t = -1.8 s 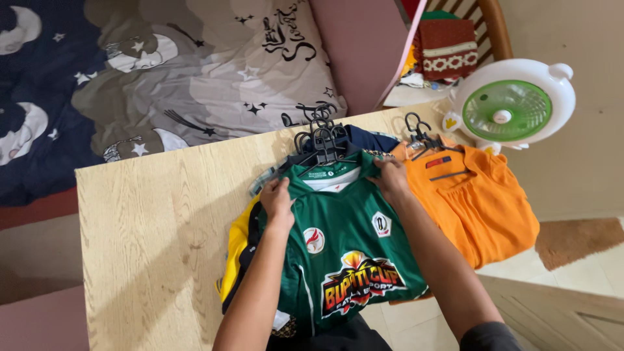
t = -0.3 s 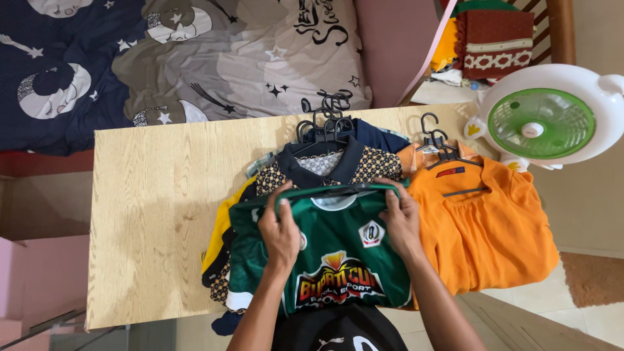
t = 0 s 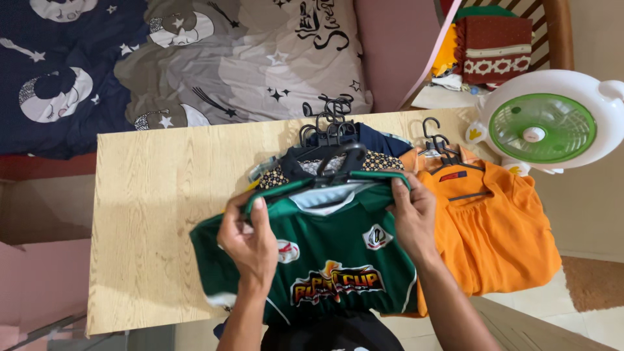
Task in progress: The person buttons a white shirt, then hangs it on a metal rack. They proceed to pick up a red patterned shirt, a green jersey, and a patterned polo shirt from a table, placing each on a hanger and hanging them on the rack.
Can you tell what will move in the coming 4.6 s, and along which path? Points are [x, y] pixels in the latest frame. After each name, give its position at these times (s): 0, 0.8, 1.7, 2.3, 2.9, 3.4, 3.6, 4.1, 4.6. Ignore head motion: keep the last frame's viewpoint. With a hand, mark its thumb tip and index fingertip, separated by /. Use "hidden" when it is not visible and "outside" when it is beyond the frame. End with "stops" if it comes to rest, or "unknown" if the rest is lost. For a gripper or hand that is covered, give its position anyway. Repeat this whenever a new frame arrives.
green jersey on a black hanger: [327, 253] [324, 229] [318, 216] [312, 214] [300, 215] [306, 273] outside outside outside
left hand: [257, 201]/[257, 197] [283, 162]/[273, 155] [292, 141]/[286, 134] [276, 134]/[270, 133] [275, 132]/[275, 122] [240, 196]/[242, 165] [177, 305]/[143, 259] unknown
right hand: [395, 177]/[383, 176] [340, 160]/[351, 150] [322, 149]/[321, 141] [328, 120]/[329, 111] [343, 127]/[343, 111] [414, 201]/[412, 195] [446, 230]/[445, 218] [380, 263]/[390, 238] [281, 284]/[284, 233]

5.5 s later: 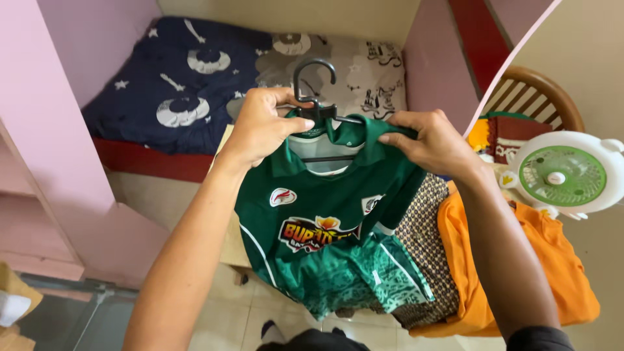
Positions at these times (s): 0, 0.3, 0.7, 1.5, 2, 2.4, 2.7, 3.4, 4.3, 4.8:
green jersey on a black hanger: [327, 219] [328, 211] [334, 198] [332, 194] [309, 175] [297, 171] [288, 166] [273, 222] outside outside
left hand: [310, 126]/[315, 106] [306, 115]/[297, 92] [264, 102]/[262, 86] [281, 99]/[260, 102] [211, 52]/[187, 43] [165, 35]/[129, 46] [166, 48]/[124, 69] [169, 152]/[139, 173] outside outside
right hand: [385, 139]/[389, 131] [390, 120]/[392, 113] [410, 103]/[414, 89] [421, 97]/[427, 82] [448, 78]/[443, 82] [452, 72]/[462, 80] [451, 99]/[459, 92] [312, 105]/[312, 88] [0, 214]/outside outside

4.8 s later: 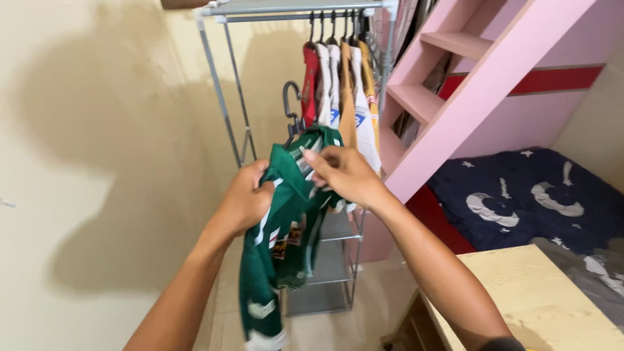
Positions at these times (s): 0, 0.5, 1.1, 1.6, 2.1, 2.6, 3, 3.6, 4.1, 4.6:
green jersey on a black hanger: [288, 219] [251, 224] [249, 237] [252, 195] [273, 135] [293, 132] [296, 142] [294, 144] [297, 149] [295, 151]
left hand: [273, 184]/[286, 172] [259, 162]/[247, 135] [252, 177]/[245, 150] [263, 164]/[253, 117] [293, 123]/[284, 86] [313, 91]/[302, 61] [311, 90]/[299, 61] [307, 92]/[299, 64] [306, 97]/[295, 72] [311, 111]/[294, 85]
right hand: [309, 160]/[317, 172] [254, 120]/[254, 131] [254, 137]/[252, 148] [267, 102]/[272, 116] [294, 68]/[301, 74] [308, 44]/[314, 55] [304, 46]/[310, 55] [302, 51]/[308, 58] [302, 57]/[305, 58] [300, 63]/[303, 60]

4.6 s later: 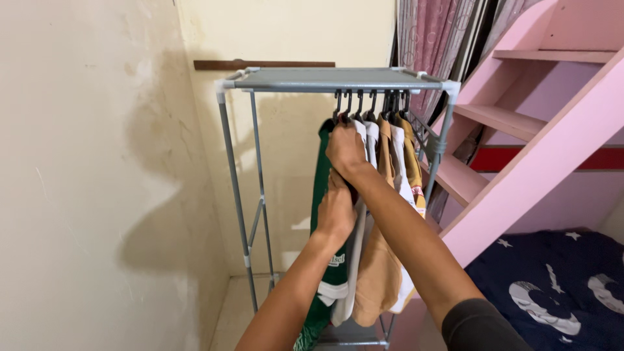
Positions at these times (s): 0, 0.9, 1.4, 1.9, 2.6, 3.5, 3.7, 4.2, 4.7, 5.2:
green jersey on a black hanger: [330, 244] [315, 225] [315, 225] [315, 225] hidden hidden hidden hidden hidden hidden
left hand: [349, 197]/[330, 167] [362, 282]/[332, 238] [451, 322]/[438, 259] outside outside outside outside outside outside outside
right hand: [335, 140]/[339, 136] [323, 199]/[339, 167] [435, 252]/[465, 215] outside outside outside outside outside outside outside

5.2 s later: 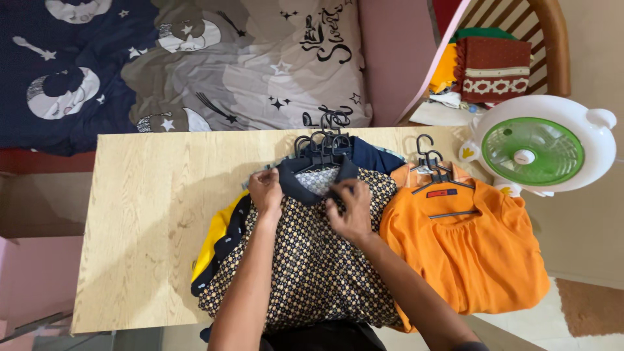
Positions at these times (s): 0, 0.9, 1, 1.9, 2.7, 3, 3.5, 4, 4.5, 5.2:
patterned polo shirt on a black hanger: [312, 252] [321, 248] [322, 249] [323, 248] [324, 249] [326, 247] [323, 245] [321, 242] [323, 242] [326, 245]
left hand: [276, 166]/[275, 172] [289, 179]/[269, 181] [296, 181]/[285, 183] [301, 193]/[276, 187] [303, 160]/[299, 159] [298, 158]/[292, 150] [293, 168]/[284, 159] [277, 157]/[279, 156] [303, 159]/[297, 154] [288, 157]/[283, 149]
right hand: [329, 199]/[336, 187] [343, 176]/[358, 175] [345, 179]/[360, 177] [356, 187]/[368, 181] [341, 155]/[340, 151] [348, 148]/[348, 135] [349, 157]/[358, 148] [363, 144]/[368, 145] [335, 157]/[340, 149] [354, 156]/[357, 148]

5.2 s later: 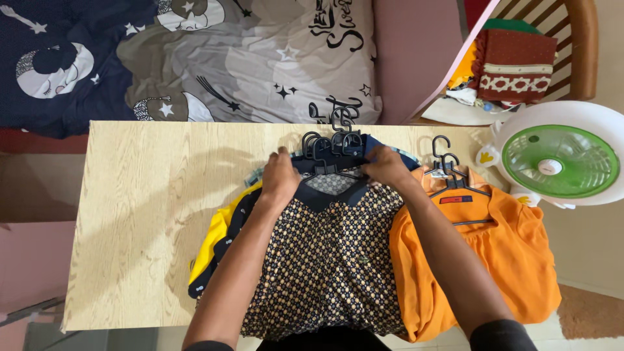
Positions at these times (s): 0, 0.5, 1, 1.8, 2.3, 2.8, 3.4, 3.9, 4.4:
patterned polo shirt on a black hanger: [327, 255] [324, 252] [317, 259] outside outside outside outside hidden outside
left hand: [292, 165]/[286, 155] [295, 171]/[281, 154] [273, 192]/[270, 184] [177, 315]/[178, 302] outside unknown
right hand: [363, 168]/[367, 159] [362, 172]/[368, 154] [364, 181]/[366, 171] [363, 271]/[366, 269] outside outside unknown

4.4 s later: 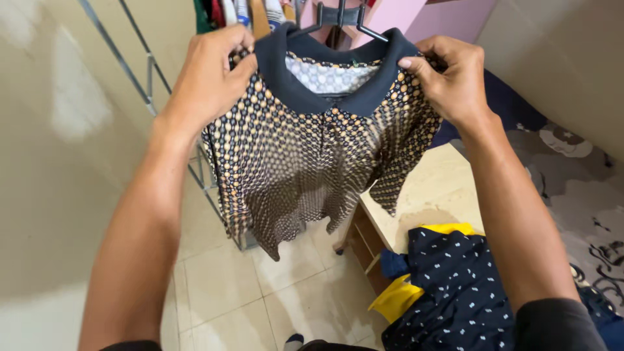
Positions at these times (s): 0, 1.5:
patterned polo shirt on a black hanger: [312, 141] [120, 174]
left hand: [256, 61]/[249, 52] [17, 99]/[48, 92]
right hand: [403, 59]/[413, 58] [182, 39]/[172, 19]

